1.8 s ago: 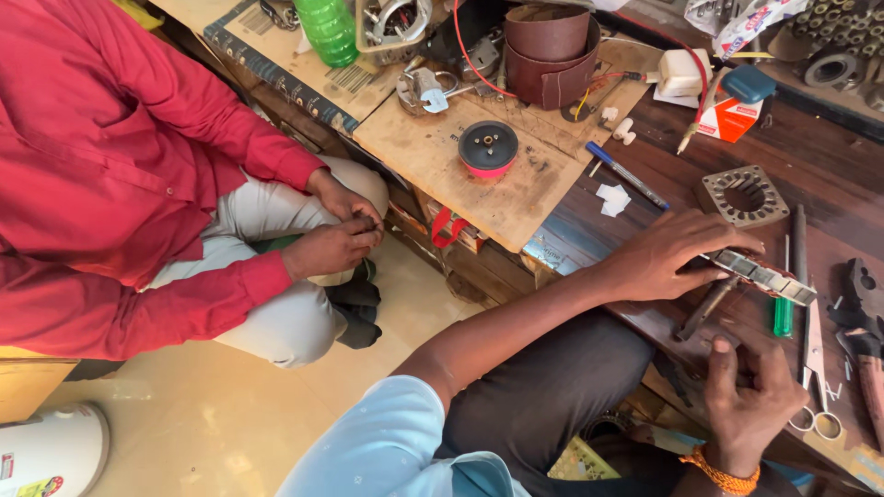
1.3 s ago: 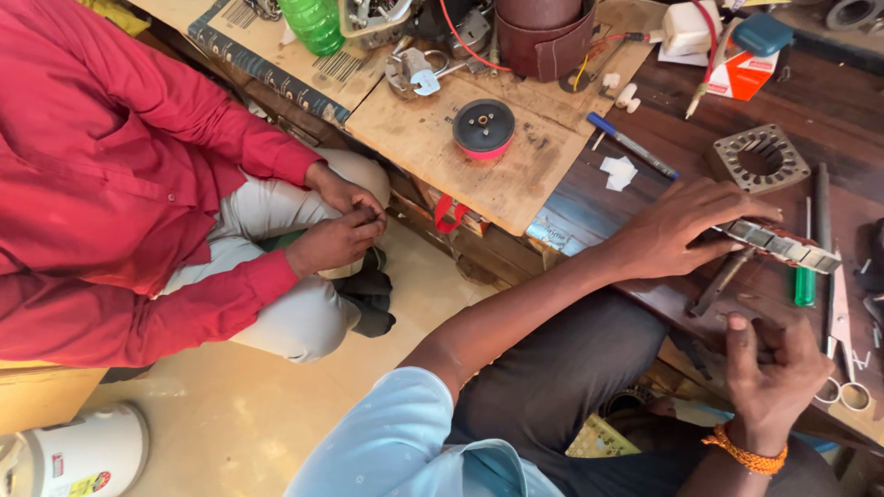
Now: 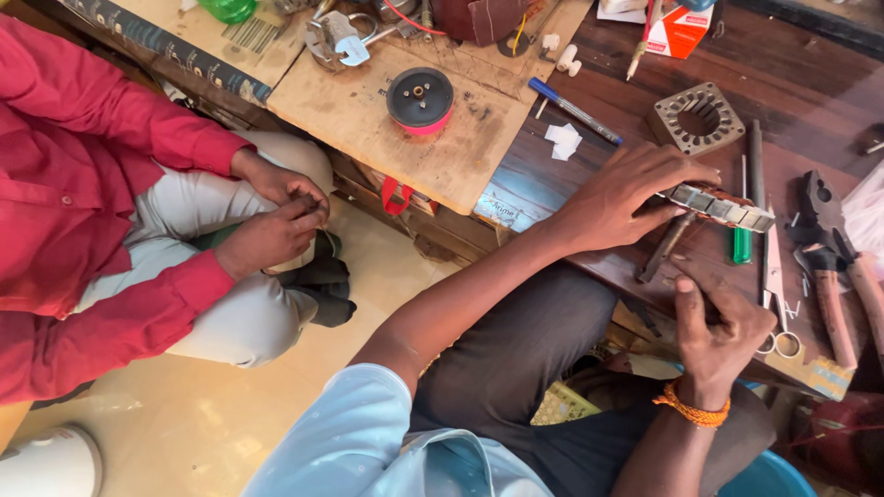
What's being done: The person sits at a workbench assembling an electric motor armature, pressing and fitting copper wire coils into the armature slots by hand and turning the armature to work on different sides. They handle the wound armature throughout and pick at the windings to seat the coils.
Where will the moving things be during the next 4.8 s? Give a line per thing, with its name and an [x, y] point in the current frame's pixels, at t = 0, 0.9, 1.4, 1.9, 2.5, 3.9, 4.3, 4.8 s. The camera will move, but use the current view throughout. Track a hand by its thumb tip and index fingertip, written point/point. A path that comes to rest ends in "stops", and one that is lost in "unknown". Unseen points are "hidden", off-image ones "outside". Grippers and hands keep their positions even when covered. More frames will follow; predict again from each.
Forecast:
wound motor armature on shaft: [718, 208] [706, 205] [706, 203] [695, 195] [692, 188] [697, 193] [712, 196] [698, 199]
left hand: [676, 215]/[714, 174] [673, 211]/[703, 176] [676, 215]/[711, 189] [660, 244]/[681, 235] [677, 225]/[669, 217] [699, 200]/[656, 216] [712, 215]/[722, 187] [678, 218]/[731, 134]
right hand: [684, 275]/[686, 264] [664, 278]/[671, 262] [666, 270]/[671, 257] [711, 276]/[715, 259] [715, 230]/[725, 217] [743, 161]/[749, 159] [746, 170]/[744, 157] [779, 194]/[779, 190]

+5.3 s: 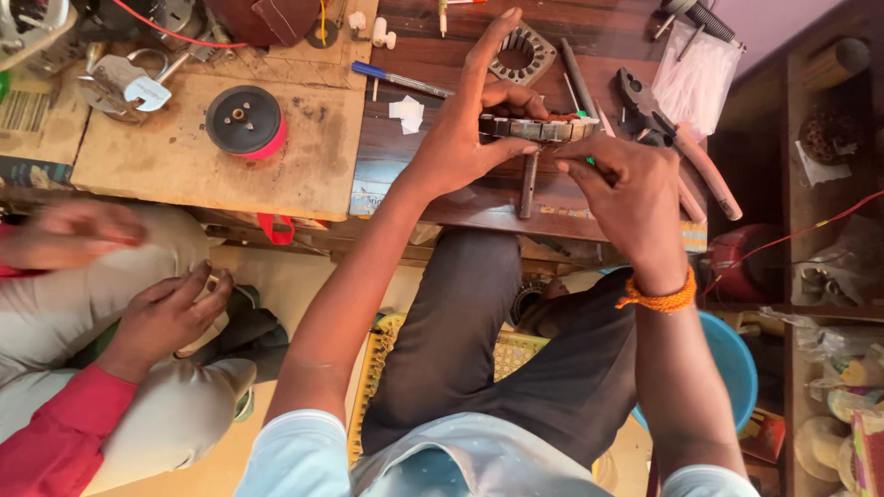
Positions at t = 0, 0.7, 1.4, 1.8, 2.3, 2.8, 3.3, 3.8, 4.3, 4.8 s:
wound motor armature on shaft: [536, 130] [542, 128] [538, 126] [531, 121] [559, 129] [542, 130] [547, 128] [558, 127] [538, 126] [535, 120]
left hand: [538, 154]/[508, 25] [534, 152]/[555, 90] [520, 171]/[525, 161] [527, 153]/[523, 154] [549, 153]/[562, 113] [544, 142]/[533, 60] [534, 145]/[546, 77] [533, 150]/[556, 112] [534, 165]/[534, 158] [534, 143]/[533, 148]
right hand: [564, 163]/[568, 151] [553, 173]/[553, 164] [592, 186]/[599, 177] [542, 89]/[548, 82] [608, 88]/[609, 86] [590, 166]/[595, 154] [595, 148]/[599, 139] [548, 177]/[549, 168] [591, 180]/[594, 170] [555, 85]/[559, 76]

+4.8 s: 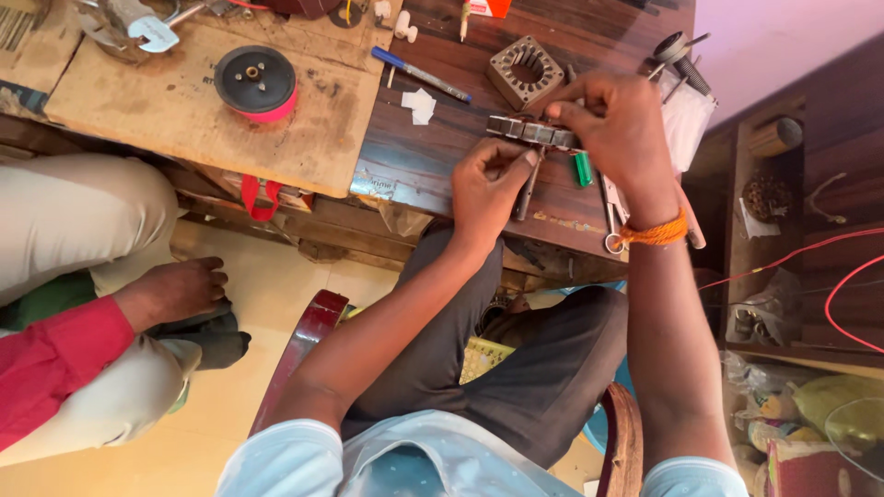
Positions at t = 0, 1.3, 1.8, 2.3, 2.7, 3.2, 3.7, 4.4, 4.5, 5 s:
wound motor armature on shaft: [535, 134] [549, 140] [551, 140] [562, 144] [542, 137] [538, 137] [551, 139] [547, 139] [547, 139] [556, 141]
left hand: [530, 156]/[529, 160] [541, 156]/[557, 115] [539, 157]/[559, 120] [533, 170]/[560, 152] [532, 173]/[530, 167] [532, 161]/[524, 163] [549, 159]/[559, 81] [549, 160]/[558, 96] [548, 159]/[557, 95] [539, 179]/[553, 168]
right hand: [558, 104]/[563, 96] [571, 177]/[579, 173] [559, 188]/[565, 181] [542, 189]/[545, 182] [585, 195]/[589, 189] [565, 98]/[573, 91] [600, 154]/[600, 152] [594, 142]/[596, 144] [583, 160]/[587, 157] [543, 200]/[548, 194]

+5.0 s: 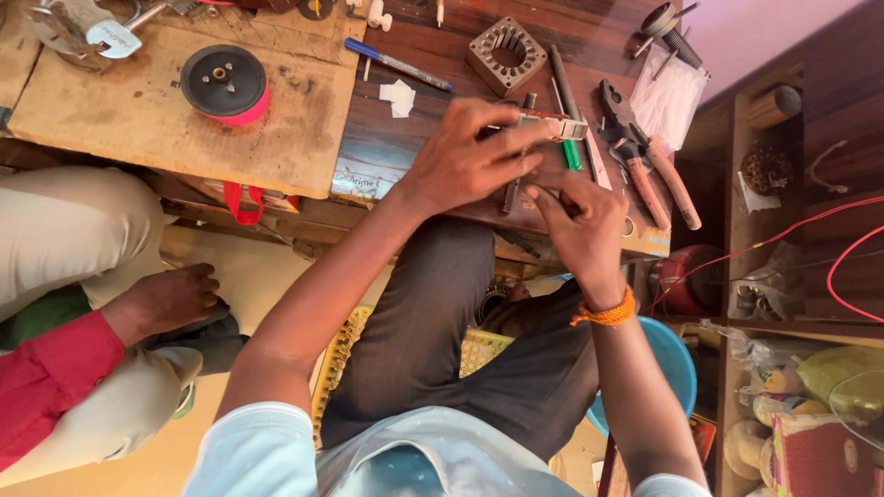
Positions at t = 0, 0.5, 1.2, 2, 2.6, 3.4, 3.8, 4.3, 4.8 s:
wound motor armature on shaft: [541, 127] [509, 120] [526, 126] [534, 128] [530, 126] [533, 129] [542, 129] [542, 128] [529, 122]
left hand: [527, 168]/[540, 155] [517, 152]/[513, 150] [522, 144]/[517, 154] [529, 143]/[534, 85] [526, 142]/[537, 98] [522, 144]/[546, 82] [527, 145]/[551, 94] [532, 158]/[530, 88] [480, 125]/[448, 66]
right hand: [533, 188]/[537, 181] [541, 117]/[552, 108] [546, 88]/[547, 86] [574, 157]/[579, 152] [566, 149]/[571, 142] [530, 174]/[530, 158] [548, 177]/[539, 166] [555, 183]/[549, 166] [544, 183]/[548, 171]

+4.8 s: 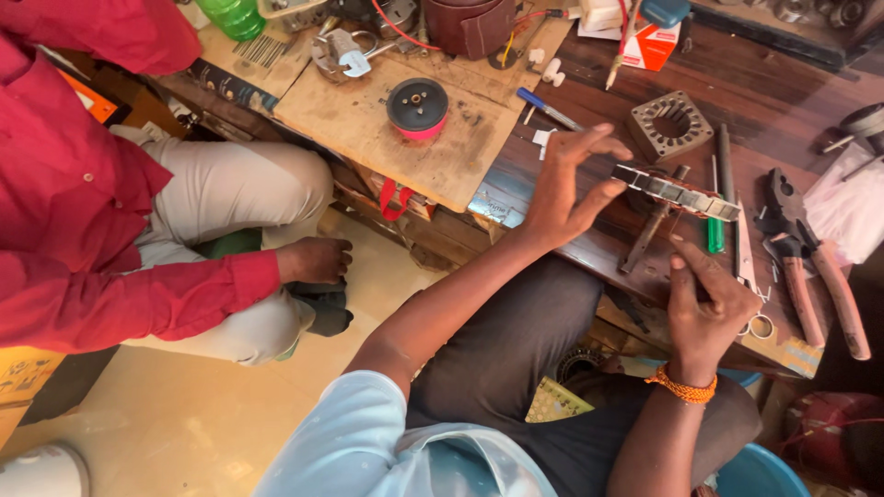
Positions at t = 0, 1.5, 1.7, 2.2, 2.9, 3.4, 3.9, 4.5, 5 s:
wound motor armature on shaft: [675, 193] [686, 192] [686, 192] [679, 202] [657, 206] [670, 206] [670, 202] [667, 195] [673, 195]
left hand: [622, 184]/[606, 125] [587, 162]/[578, 105] [603, 157]/[586, 105] [606, 170]/[624, 173] [580, 173]/[607, 177] [606, 206]/[632, 193] [634, 240]/[658, 235] [652, 219]/[653, 223] [666, 216]/[656, 220]
right hand: [675, 257]/[683, 246] [687, 269]/[689, 258] [680, 271]/[688, 255] [679, 280]/[676, 271] [668, 285]/[690, 269] [660, 277]/[669, 258] [709, 294]/[713, 277] [696, 172]/[699, 164] [734, 158]/[739, 154]

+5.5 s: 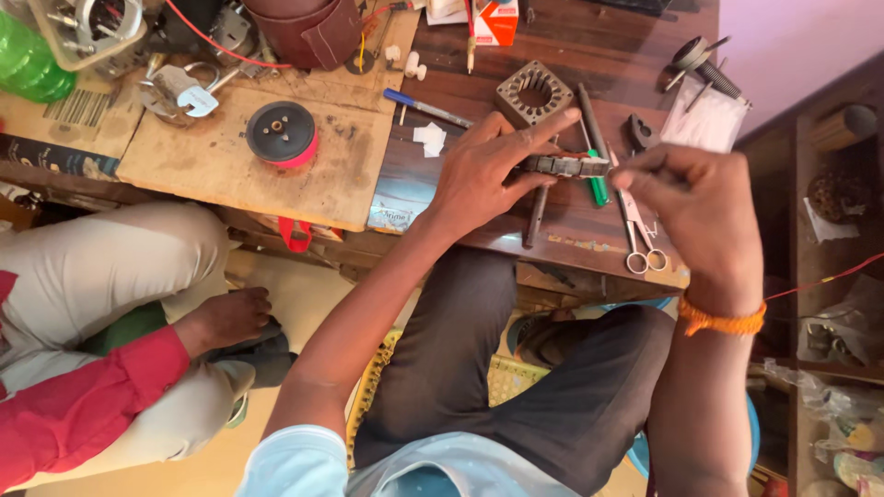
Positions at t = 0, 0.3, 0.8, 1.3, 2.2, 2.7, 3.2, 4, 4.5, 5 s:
wound motor armature on shaft: [561, 166] [562, 167] [566, 168] [574, 177] [553, 182] [528, 168] [527, 167] [564, 160] [568, 160] [552, 156]
left hand: [550, 183]/[565, 109] [549, 185]/[565, 134] [530, 202]/[563, 184] [529, 200]/[567, 189] [511, 210]/[553, 193] [512, 211]/[532, 179] [499, 209]/[534, 200] [540, 205]/[549, 196] [546, 201]/[548, 193] [545, 184]/[537, 184]
right hand: [619, 179]/[620, 172] [555, 218]/[556, 208] [551, 225]/[553, 216] [563, 242]/[563, 236] [542, 242]/[544, 233] [522, 228]/[526, 220] [527, 244]/[529, 235] [563, 228]/[567, 220] [582, 223]/[584, 214] [582, 151]/[582, 142]

